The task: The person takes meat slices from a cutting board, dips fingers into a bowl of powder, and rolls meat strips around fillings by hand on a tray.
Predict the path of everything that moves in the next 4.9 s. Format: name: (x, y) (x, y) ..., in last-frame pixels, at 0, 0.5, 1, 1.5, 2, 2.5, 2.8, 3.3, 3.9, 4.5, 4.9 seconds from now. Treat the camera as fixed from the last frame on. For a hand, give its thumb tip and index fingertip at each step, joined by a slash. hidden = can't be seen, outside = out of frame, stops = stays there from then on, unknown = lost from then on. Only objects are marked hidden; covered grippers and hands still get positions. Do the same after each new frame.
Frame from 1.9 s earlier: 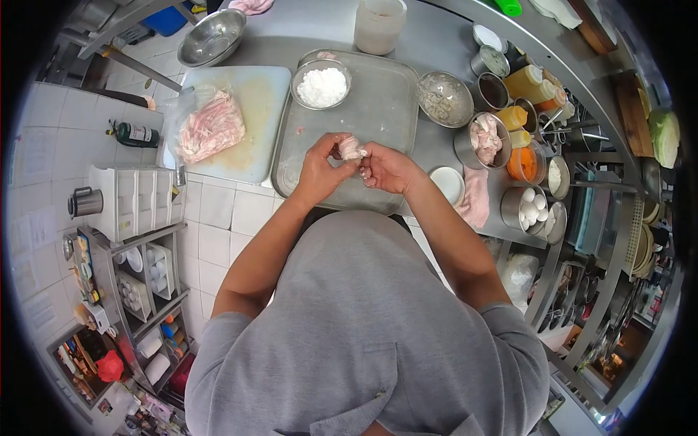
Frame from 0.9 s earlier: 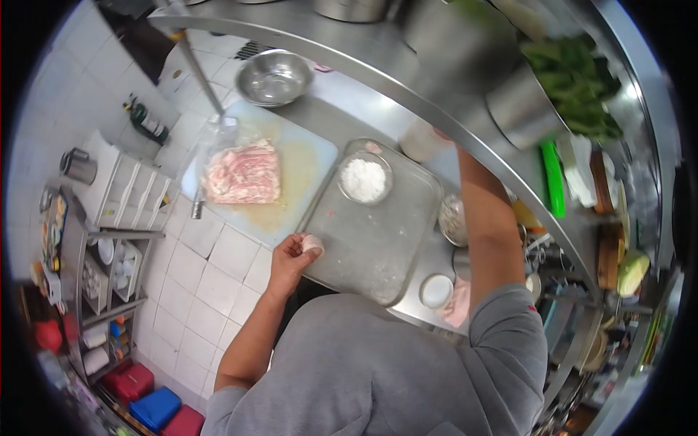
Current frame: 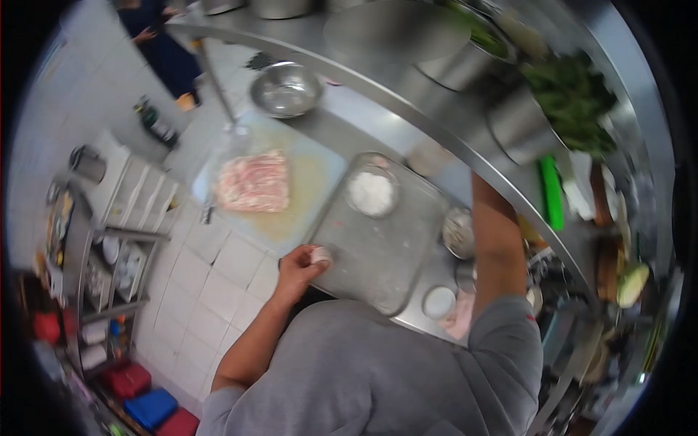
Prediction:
rolled meat bundle: (321, 256) (336, 259) (337, 262) (351, 253) (353, 251) (353, 252) (351, 252) (353, 254) (396, 266) (415, 283) (459, 292)
wooden toothpick: hidden hidden hidden hidden (372, 249) (361, 255) (369, 258) (384, 262) (405, 267) (423, 281) hidden
left hand: (326, 264)/(323, 251) (340, 267)/(337, 253) (342, 269)/(339, 257) (354, 260)/(351, 245) (355, 260)/(355, 245) (352, 260)/(353, 243) (353, 260)/(352, 246) (354, 260)/(354, 244) (386, 272)/(387, 261) (409, 288)/(409, 285) (452, 292)/(453, 288)
right hand: (459, 135)/(467, 136) (448, 151)/(451, 149) (413, 178)/(417, 177) (409, 208)/(411, 208) (370, 253)/(370, 253) (361, 258)/(363, 255) (356, 258)/(359, 256) (360, 260)/(361, 254) (410, 269)/(403, 269) (422, 281)/(415, 282) (461, 292)/(455, 290)

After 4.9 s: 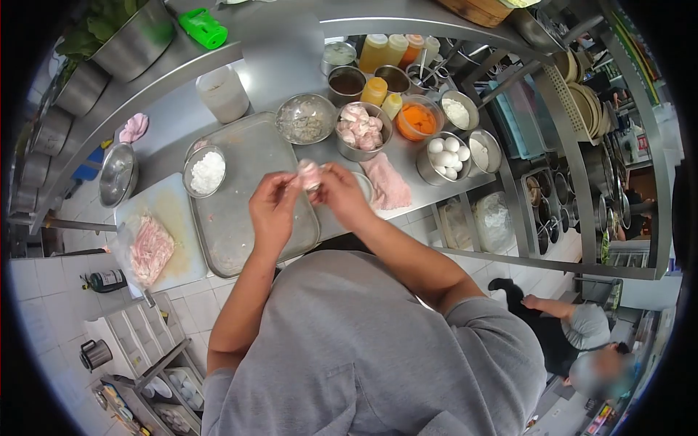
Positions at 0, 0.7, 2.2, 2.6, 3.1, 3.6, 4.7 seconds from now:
short pink meat strip: hidden hidden (141, 245) (135, 241) (160, 207) (170, 208) (170, 208)
left hand: (294, 183)/(291, 179) (206, 253)/(208, 249) (134, 259)/(127, 250) (130, 256)/(128, 251) (115, 240)/(115, 236) (131, 259)/(128, 255) (115, 262)/(116, 258)
right hand: (317, 171)/(311, 175) (334, 163)/(335, 163) (136, 245)/(133, 242) (124, 245)/(123, 241) (161, 222)/(160, 216) (138, 252)/(141, 246) (110, 184)/(109, 189)

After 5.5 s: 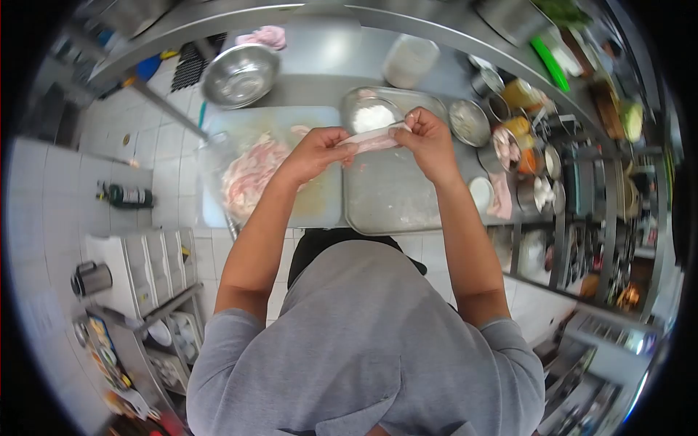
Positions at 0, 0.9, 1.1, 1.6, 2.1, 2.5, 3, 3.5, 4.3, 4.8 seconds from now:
long pink meat strip: (374, 138) (418, 159) stops
thin pink meat strip: hidden hidden hidden hidden hidden hidden (246, 175) (268, 161) (340, 161) (415, 172)
left hand: (356, 148)/(355, 153) (413, 137)/(412, 134) (409, 131)/(410, 126) (417, 154)/(413, 142) (406, 141)/(408, 129) (234, 181)/(233, 171) (240, 186)/(235, 176) (255, 176)/(254, 174) (333, 159)/(334, 148) (406, 168)/(396, 174)
right hand: (393, 130)/(405, 129) (427, 191)/(422, 182) (429, 191)/(423, 184) (439, 210)/(433, 202) (424, 217)/(424, 202) (339, 189)/(342, 188) (256, 179)/(255, 172) (290, 162)/(285, 149) (341, 155)/(347, 168) (430, 176)/(431, 180)

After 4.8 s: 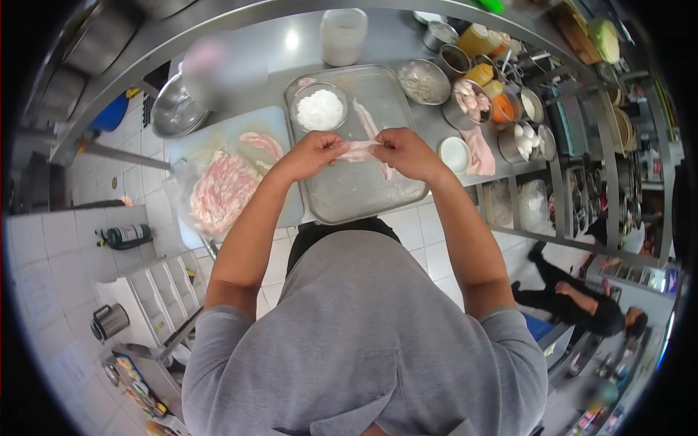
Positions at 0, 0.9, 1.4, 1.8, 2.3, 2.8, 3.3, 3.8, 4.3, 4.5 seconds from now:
short pink meat strip: (263, 141) (263, 141) (263, 141) (263, 141) (263, 141) (263, 141) (263, 141) (294, 161) (243, 169) (245, 171)
thin pink meat strip: (359, 150) (375, 156) (372, 149) (372, 143) (378, 152) stops
left hand: (348, 149)/(340, 157) (369, 136)/(364, 134) (366, 121)/(366, 116) (367, 100)/(368, 96) (384, 157)/(373, 125) (389, 175)/(372, 125) (282, 165)/(275, 155) (283, 164)/(284, 158) (205, 170)/(211, 165) (223, 181)/(225, 166)
right hand: (372, 151)/(379, 155) (393, 177)/(392, 179) (392, 170)/(396, 176) (391, 169)/(397, 173) (397, 178)/(402, 188) (406, 202)/(409, 198) (372, 184)/(377, 175) (294, 175)/(281, 156) (266, 180)/(265, 176) (267, 174)/(267, 167)

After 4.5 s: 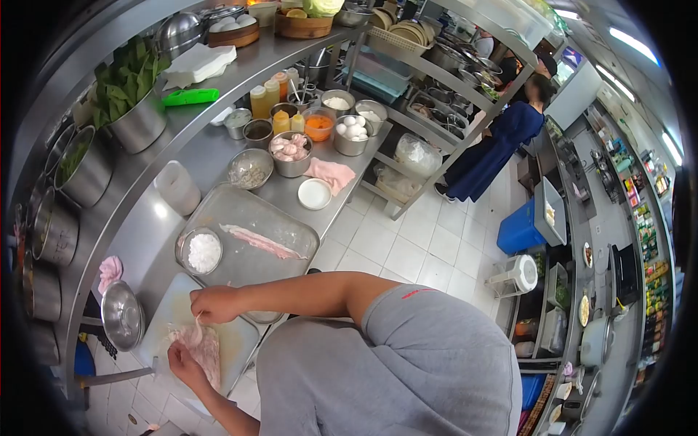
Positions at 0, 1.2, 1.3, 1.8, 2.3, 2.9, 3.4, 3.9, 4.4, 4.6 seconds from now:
short pink meat strip: (196, 332) (260, 260) (264, 258) (264, 246) (260, 245) (264, 245) (262, 242) (268, 245) stops
left hand: (186, 349)/(179, 338) (244, 274)/(241, 274) (244, 268)/(241, 266) (241, 233)/(239, 231) (232, 229)/(229, 226) (215, 248)/(209, 233) unknown
right hand: (202, 321)/(199, 317) (274, 246)/(277, 248) (285, 248)/(288, 252) (285, 248)/(291, 247) (284, 249)/(291, 247) (303, 250)/(304, 240) (285, 261)/(287, 253) (310, 291)/(315, 284) (353, 270)/(356, 269) (403, 269)/(405, 269)

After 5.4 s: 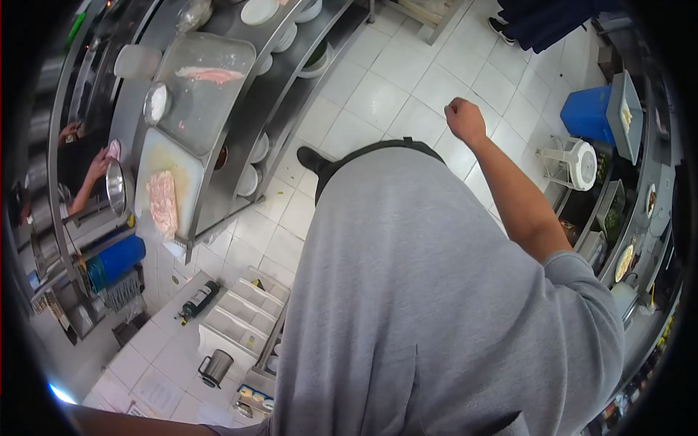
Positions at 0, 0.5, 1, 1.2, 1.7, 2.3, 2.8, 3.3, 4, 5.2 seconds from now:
small gray filling piece: hidden hidden hidden hidden hidden hidden (191, 18) (201, 67) (222, 76) hidden
left hand: (110, 259)/(102, 233) (112, 288)/(98, 267) (76, 191)/(65, 182) (198, 113)/(182, 104) (200, 103)/(182, 97) (204, 105)/(184, 100) (205, 107)/(185, 99) (202, 104)/(186, 99) (218, 81)/(213, 76) (214, 82)/(210, 80)
right hand: (449, 106)/(452, 108) (430, 101)/(432, 103) (355, 107)/(358, 105) (266, 95)/(269, 93) (201, 53)/(200, 47) (195, 13)/(197, 12) (189, 17)/(189, 12) (209, 62)/(200, 66) (230, 74)/(232, 70) (160, 108)/(161, 104)

